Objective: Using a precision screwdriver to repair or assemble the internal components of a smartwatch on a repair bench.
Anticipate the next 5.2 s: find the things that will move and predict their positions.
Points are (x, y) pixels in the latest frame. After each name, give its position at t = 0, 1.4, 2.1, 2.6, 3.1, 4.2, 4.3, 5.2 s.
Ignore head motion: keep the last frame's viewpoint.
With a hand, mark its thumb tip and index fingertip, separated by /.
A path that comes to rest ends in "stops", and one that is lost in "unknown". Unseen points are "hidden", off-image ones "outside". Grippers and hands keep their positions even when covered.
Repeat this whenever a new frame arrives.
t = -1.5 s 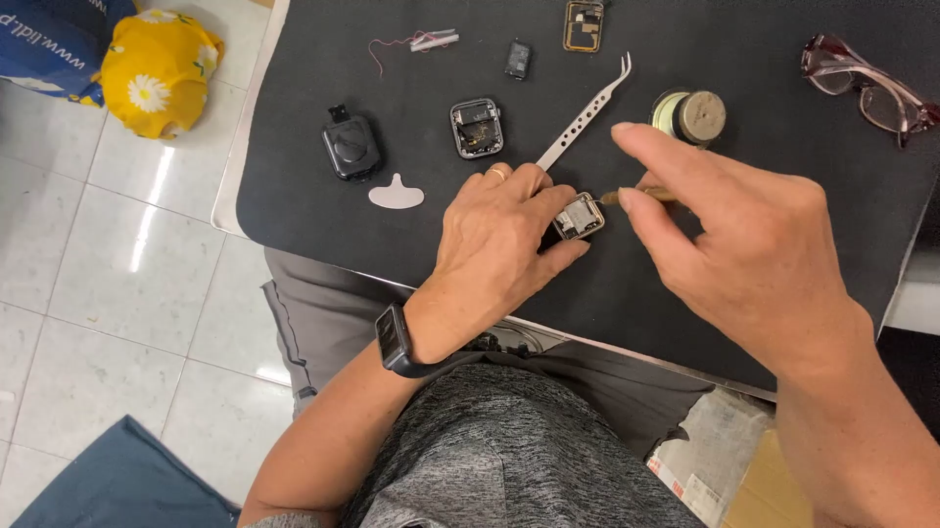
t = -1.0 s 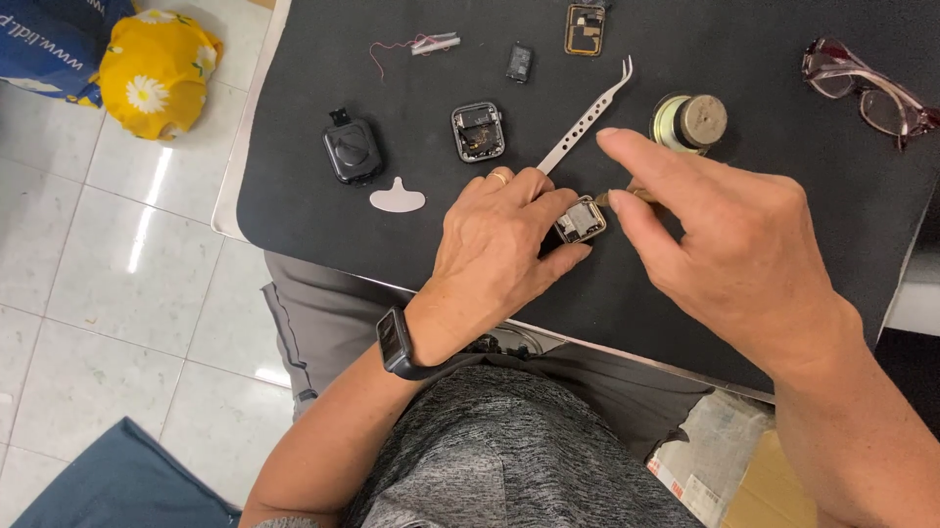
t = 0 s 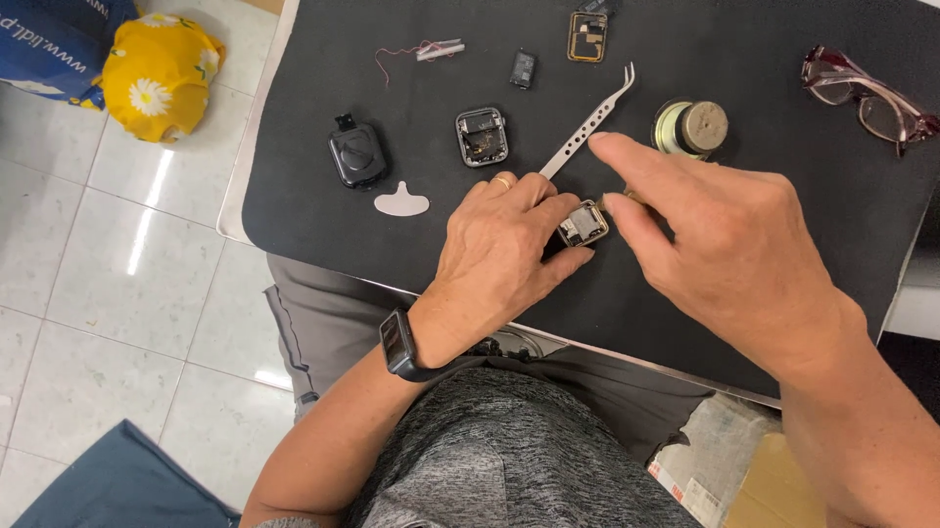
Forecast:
gold precision screwdriver: (632, 195) (639, 201) (643, 201) (648, 205) (687, 209) (667, 203) (668, 202) (655, 201)
left hand: (586, 249)/(569, 210) (589, 252)/(575, 206) (587, 252)/(574, 205) (589, 251)/(573, 206) (586, 236)/(595, 210) (585, 229)/(582, 217) (583, 226)/(580, 217) (510, 174)/(515, 212)
right hand: (633, 177)/(602, 151) (629, 191)/(615, 152) (638, 184)/(621, 155) (638, 190)/(624, 156) (688, 191)/(706, 135) (674, 186)/(688, 139) (677, 185)/(691, 136) (672, 182)/(723, 124)

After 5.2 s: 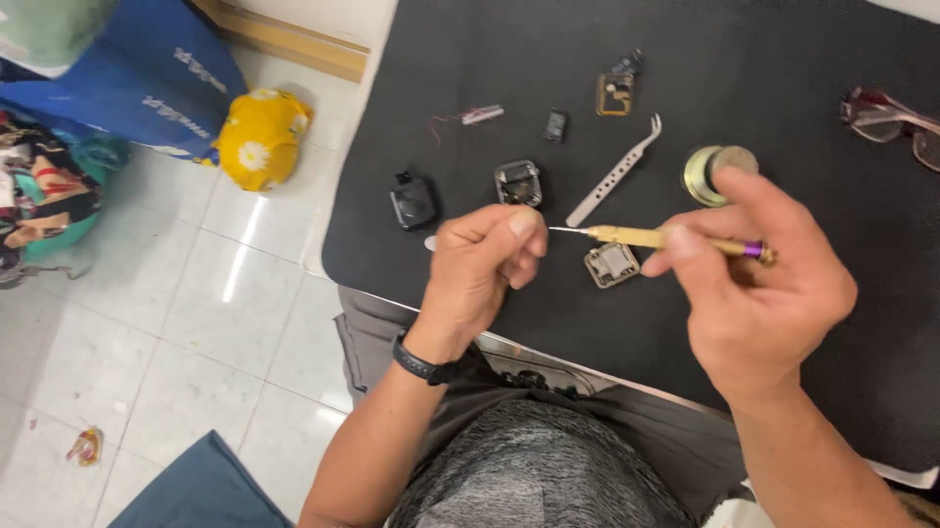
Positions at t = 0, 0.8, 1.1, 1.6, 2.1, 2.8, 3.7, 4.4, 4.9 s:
gold precision screwdriver: (661, 239) (624, 246) (629, 244) (647, 233) (648, 235) (656, 242) (703, 244) (675, 260) (651, 257)
left hand: (531, 217)/(537, 250) (517, 227)/(522, 262) (522, 231)/(528, 260) (551, 248)/(551, 278) (544, 238)/(548, 264) (547, 232)/(550, 261) (607, 273)/(585, 241) (620, 280)/(582, 255) (619, 282)/(582, 252)
right hand: (678, 222)/(717, 171) (637, 225)/(672, 187) (640, 218)/(666, 180) (642, 210)/(646, 153) (631, 225)/(664, 164) (641, 225)/(681, 180) (706, 223)/(745, 178) (670, 242)/(665, 220) (652, 241)/(638, 216)

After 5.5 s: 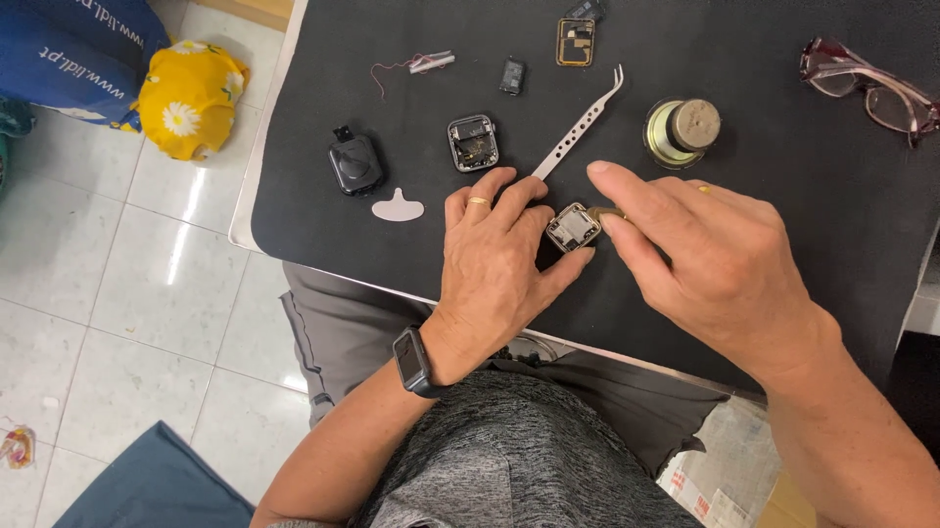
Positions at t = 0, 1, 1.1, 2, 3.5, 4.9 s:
gold precision screwdriver: (613, 214) hidden hidden hidden hidden (606, 188)
right hand: (616, 196)/(603, 172) (593, 193)/(584, 172) (610, 197)/(571, 177) (576, 182)/(568, 180) (584, 182)/(565, 168) (599, 195)/(559, 156)

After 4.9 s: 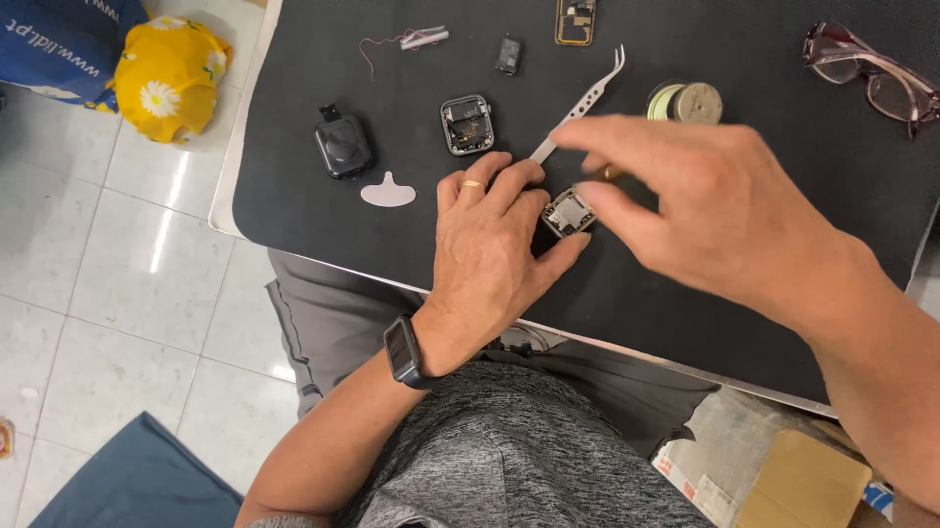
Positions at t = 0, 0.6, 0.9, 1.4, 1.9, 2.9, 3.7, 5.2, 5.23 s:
gold precision screwdriver: (609, 172) (586, 185) (594, 186) (606, 188) (694, 195) (672, 219) (684, 224) (654, 227) (654, 227)
left hand: (583, 233)/(541, 211) (582, 234)/(540, 212) (581, 232)/(537, 214) (585, 234)/(545, 203) (587, 231)/(550, 200) (599, 238)/(561, 200) (596, 241)/(559, 210) stops
right hand: (601, 179)/(561, 138) (600, 175)/(545, 128) (576, 154)/(556, 129) (619, 174)/(598, 147) (699, 170)/(731, 124) (680, 193)/(706, 167) (694, 208)/(704, 206) (655, 220)/(684, 202) (655, 219)/(683, 202)

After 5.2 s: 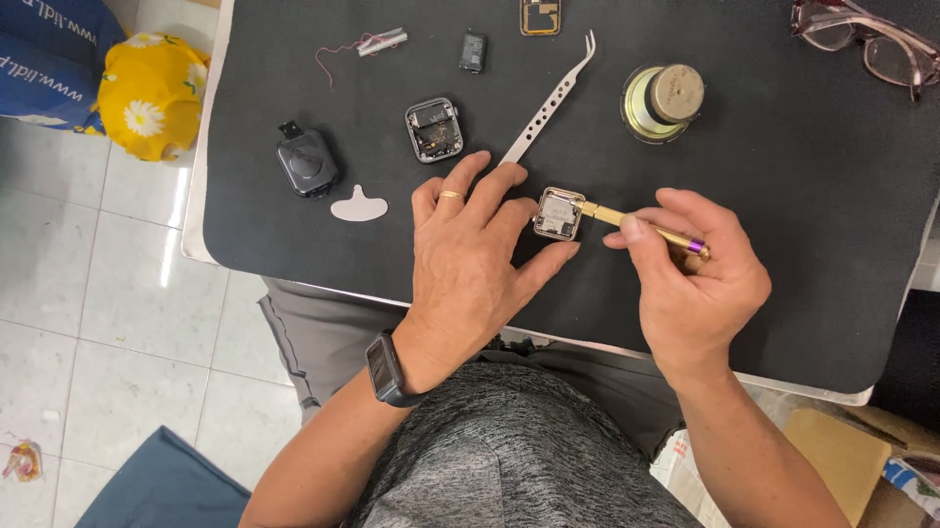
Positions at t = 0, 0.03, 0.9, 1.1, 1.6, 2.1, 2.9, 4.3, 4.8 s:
gold precision screwdriver: (632, 224) (631, 224) (624, 226) (624, 227) (627, 228) (625, 238) (615, 235) (603, 236) (616, 241)
left hand: (571, 241)/(531, 212) (570, 241)/(530, 212) (573, 237)/(531, 211) (572, 236)/(530, 212) (573, 235)/(531, 212) (573, 235)/(530, 211) (572, 235)/(530, 211) (573, 234)/(535, 184) (571, 235)/(535, 201)
right hand: (633, 216)/(660, 197) (633, 216)/(660, 197) (631, 214)/(650, 190) (634, 216)/(652, 193) (639, 217)/(661, 192) (633, 227)/(651, 225) (620, 227)/(638, 222) (616, 245)/(618, 240) (625, 243)/(634, 232)

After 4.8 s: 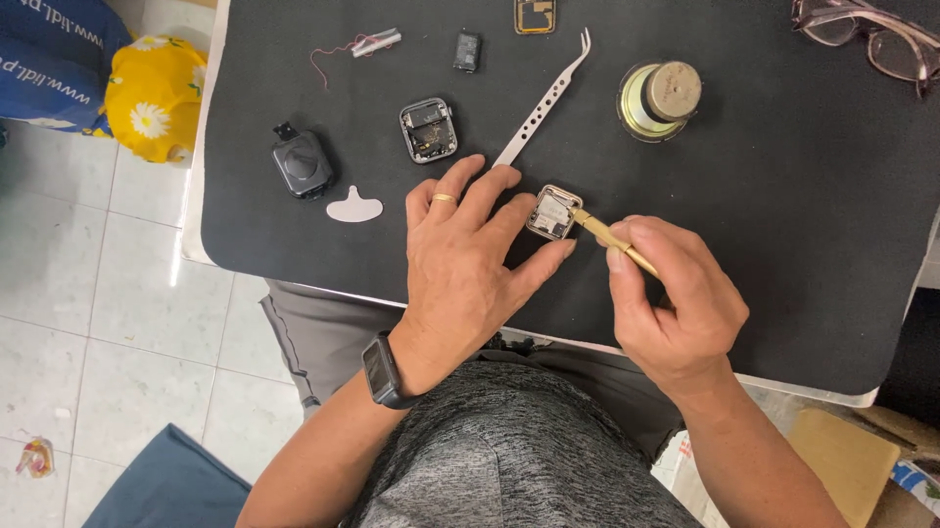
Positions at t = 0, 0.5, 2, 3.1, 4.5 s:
gold precision screwdriver: (614, 242) (617, 244) (645, 229) (648, 228) (651, 201)
left hand: (569, 236)/(531, 202) (567, 235)/(528, 204) (553, 240)/(552, 232) (548, 239)/(550, 220) (544, 248)/(557, 201)
right hand: (623, 244)/(631, 233) (629, 248)/(632, 242) (672, 219)/(688, 161) (673, 217)/(695, 160) (630, 175)/(673, 133)

